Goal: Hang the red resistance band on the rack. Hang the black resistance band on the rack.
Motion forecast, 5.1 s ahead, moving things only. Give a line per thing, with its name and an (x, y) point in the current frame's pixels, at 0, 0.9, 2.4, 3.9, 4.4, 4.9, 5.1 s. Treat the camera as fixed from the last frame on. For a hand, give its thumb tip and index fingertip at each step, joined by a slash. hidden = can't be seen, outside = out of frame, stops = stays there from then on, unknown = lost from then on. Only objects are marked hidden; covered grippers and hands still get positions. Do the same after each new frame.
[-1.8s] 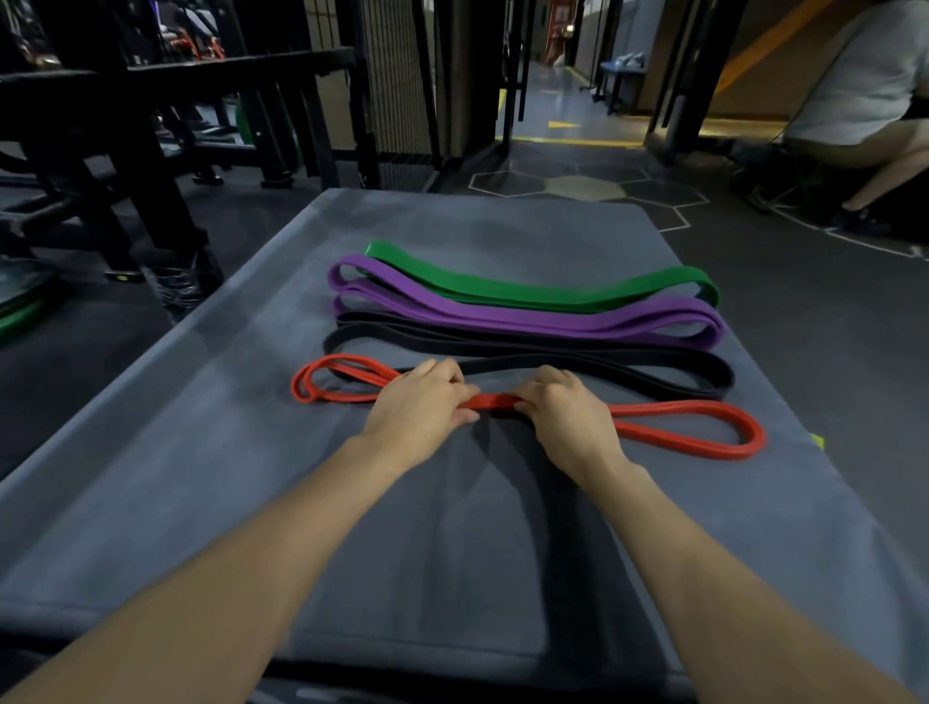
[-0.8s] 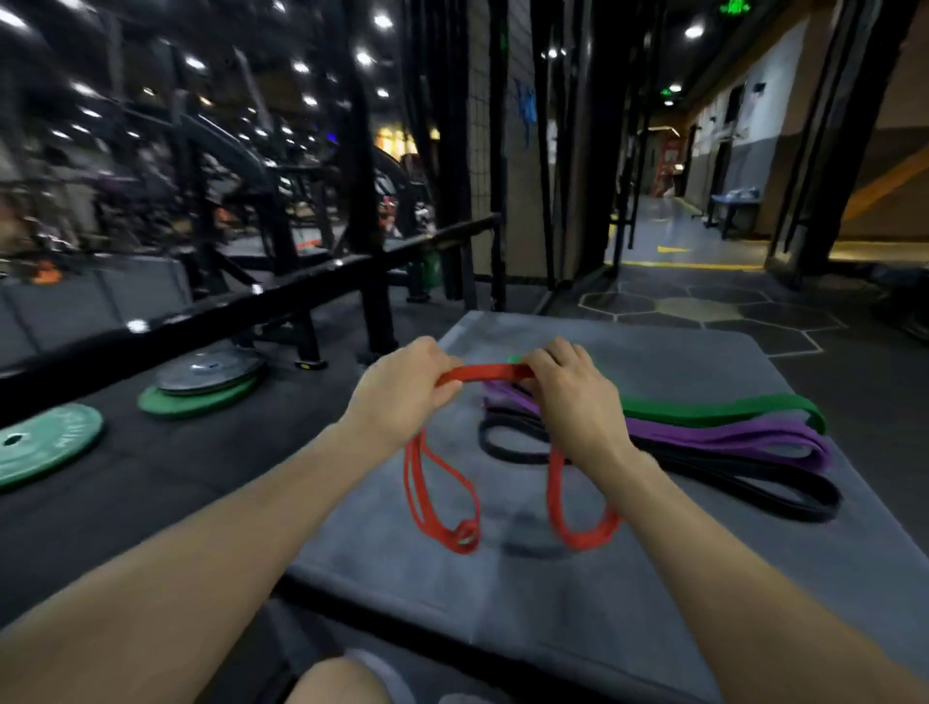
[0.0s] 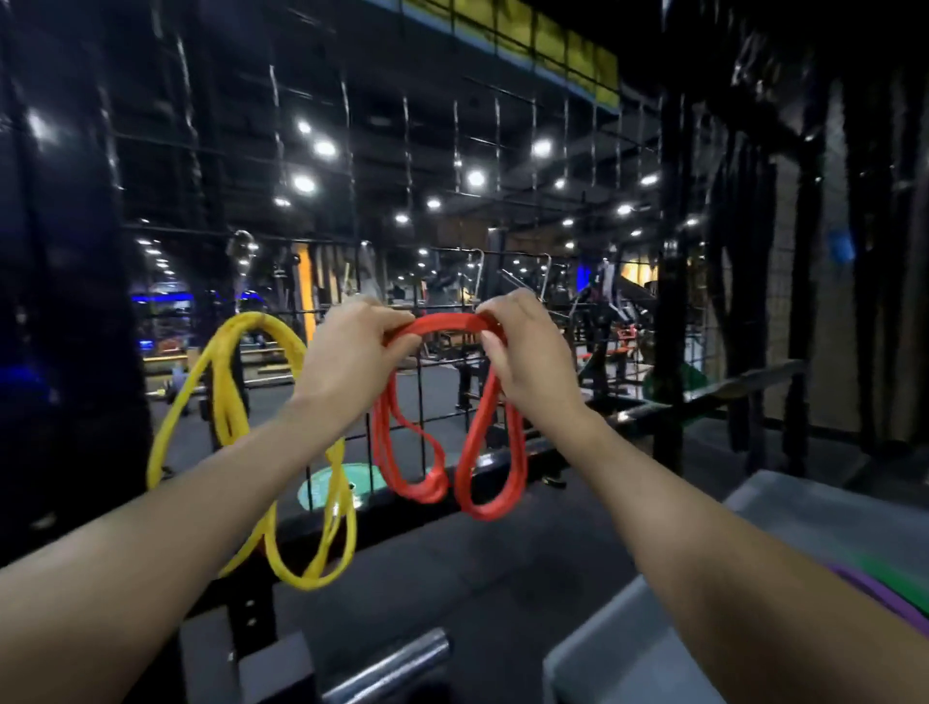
red resistance band: (447, 322) (386, 308) (381, 314) hidden hidden hidden hidden
left hand: (419, 329)/(418, 313) (360, 328)/(350, 322) (375, 333)/(363, 320) outside outside outside outside
right hand: (484, 330)/(480, 313) (409, 308)/(409, 303) (398, 321)/(405, 303) outside outside outside outside

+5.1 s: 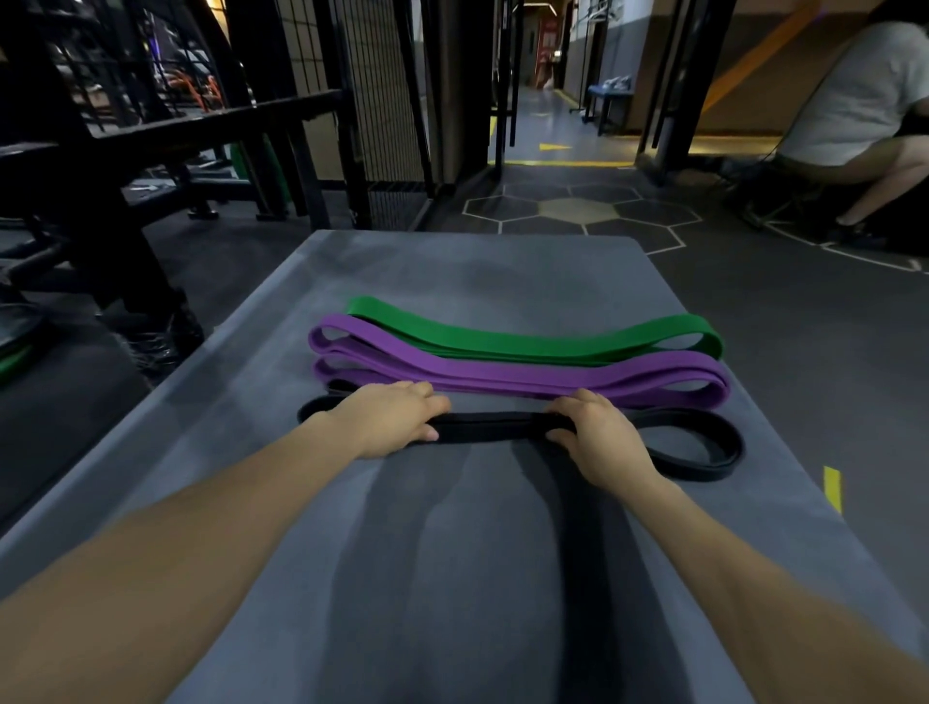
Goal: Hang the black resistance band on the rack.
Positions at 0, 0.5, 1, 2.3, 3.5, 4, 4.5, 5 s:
black resistance band: (501, 425) (477, 445) (478, 433) hidden hidden hidden hidden hidden
left hand: (438, 429)/(444, 407) (408, 484)/(419, 462) (383, 489)/(409, 446) unknown
right hand: (549, 429)/(547, 403) (506, 439)/(491, 420) (540, 468)/(528, 446) unknown

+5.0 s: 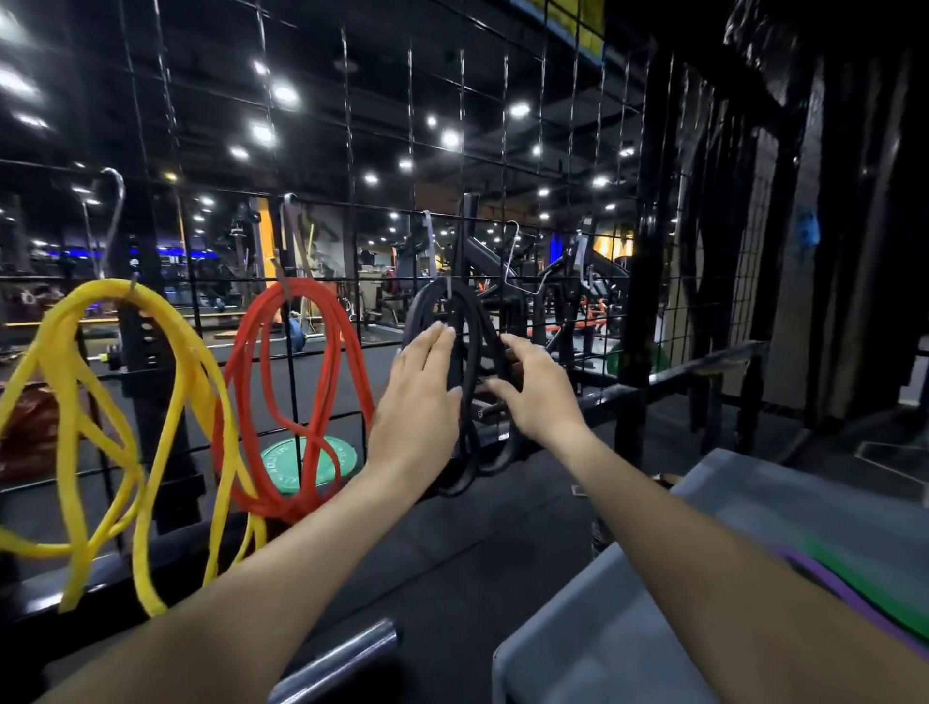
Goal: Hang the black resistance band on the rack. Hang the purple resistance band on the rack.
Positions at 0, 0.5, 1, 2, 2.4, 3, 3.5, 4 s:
purple resistance band: (856, 599) (856, 599) (856, 599) outside outside outside outside outside
left hand: (454, 381)/(447, 317) (654, 505)/(646, 473) (811, 622)/(801, 584) (792, 581)/(792, 587) (787, 588)/(747, 593) (846, 570)/(820, 555) outside outside
right hand: (488, 378)/(497, 332) (720, 520)/(725, 485) outside (917, 678)/(880, 645) (919, 683)/(880, 641) (921, 677)/(892, 640) outside outside

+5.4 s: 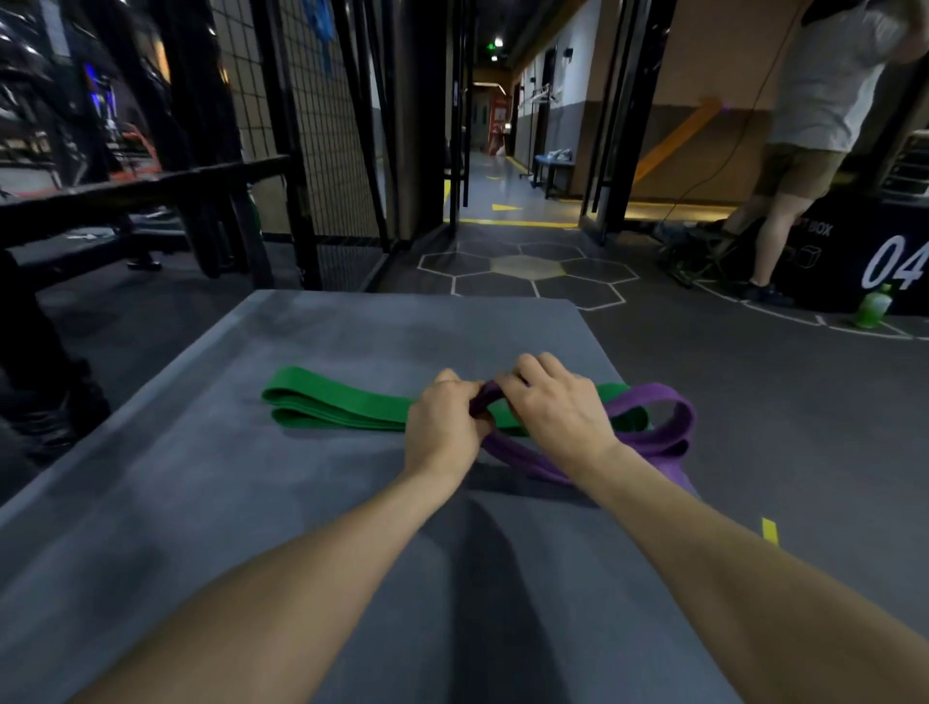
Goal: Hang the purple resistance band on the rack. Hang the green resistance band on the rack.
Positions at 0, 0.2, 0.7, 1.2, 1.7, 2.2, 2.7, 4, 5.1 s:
purple resistance band: (486, 395) (464, 325) outside hidden hidden hidden hidden hidden hidden
left hand: (486, 412)/(489, 391) (463, 348)/(469, 323) outside unknown
right hand: (522, 404)/(519, 402) (507, 355)/(505, 337) outside unknown

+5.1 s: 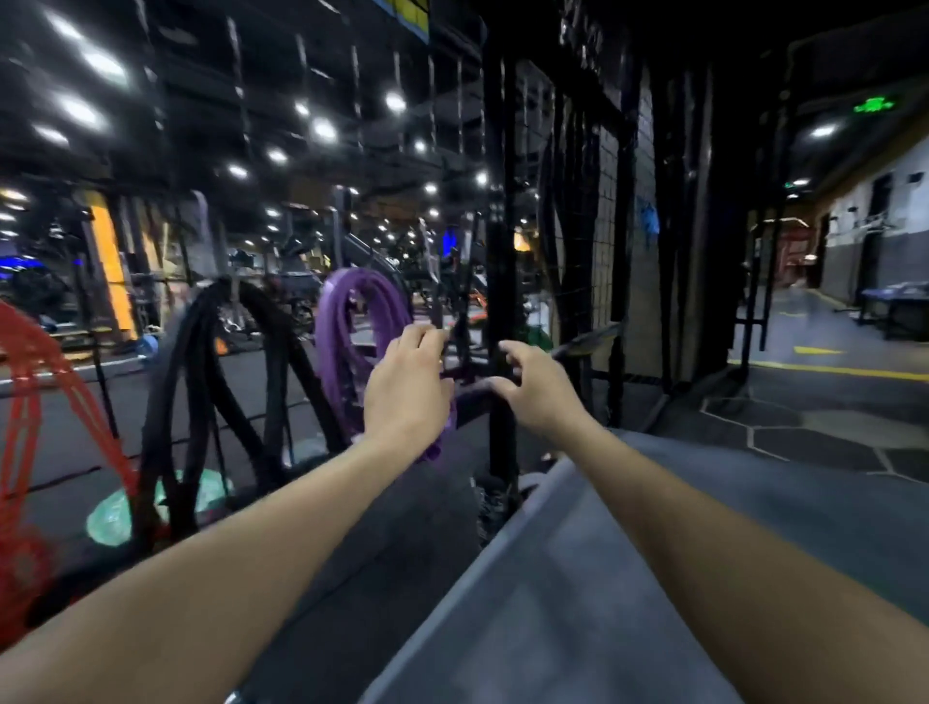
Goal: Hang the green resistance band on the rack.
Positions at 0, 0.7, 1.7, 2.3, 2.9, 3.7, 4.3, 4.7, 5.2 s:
green resistance band: hidden (901, 623) (911, 631) (888, 619) (719, 631) (703, 626) (723, 622) (727, 625) (720, 618)
left hand: (447, 372)/(443, 326) (692, 564)/(678, 534) (655, 533)/(622, 529) (671, 537)/(661, 535) (554, 553)/(542, 556) (710, 611)/(668, 570) (742, 652)/(717, 615) (747, 653)/(709, 612) (743, 653)/(713, 630)
right hand: (487, 378)/(500, 340) (775, 573)/(778, 551) (814, 601)/(788, 580) (818, 604)/(791, 579) (606, 608)/(605, 576) (772, 553)/(787, 553) (856, 616)/(889, 626) (875, 615)/(917, 593) (758, 636)/(750, 635)

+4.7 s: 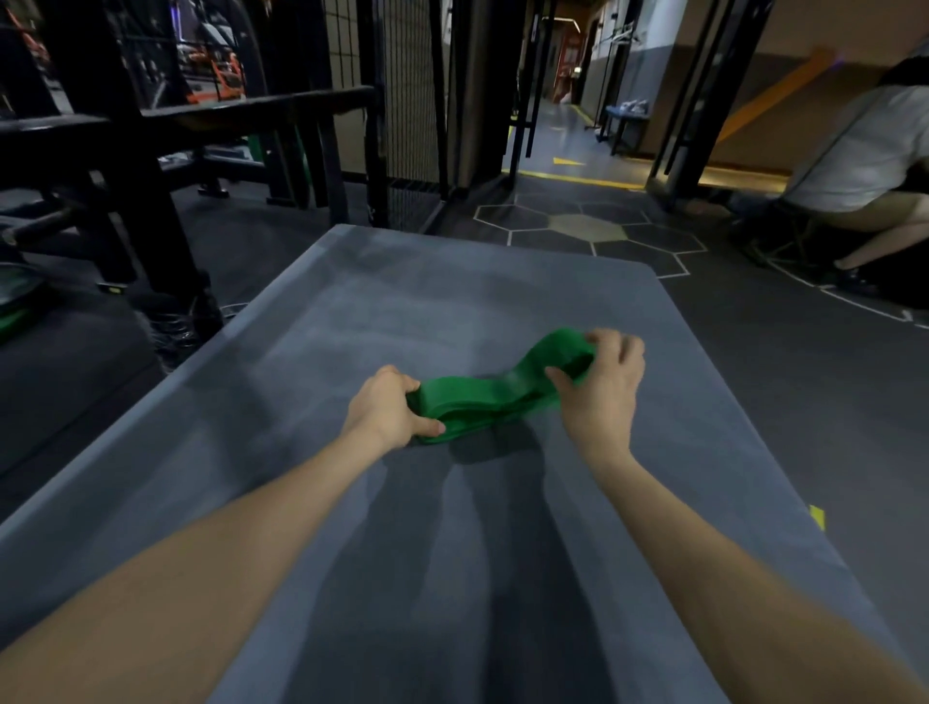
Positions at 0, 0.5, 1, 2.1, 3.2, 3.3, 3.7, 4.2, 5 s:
green resistance band: (433, 406) (424, 402) (442, 286) outside outside outside hidden hidden outside
left hand: (447, 427)/(421, 397) (443, 428)/(420, 414) (456, 323)/(423, 268) outside outside outside outside outside outside
right hand: (553, 367)/(586, 340) (455, 411)/(451, 410) (479, 293)/(473, 276) outside outside outside outside outside outside

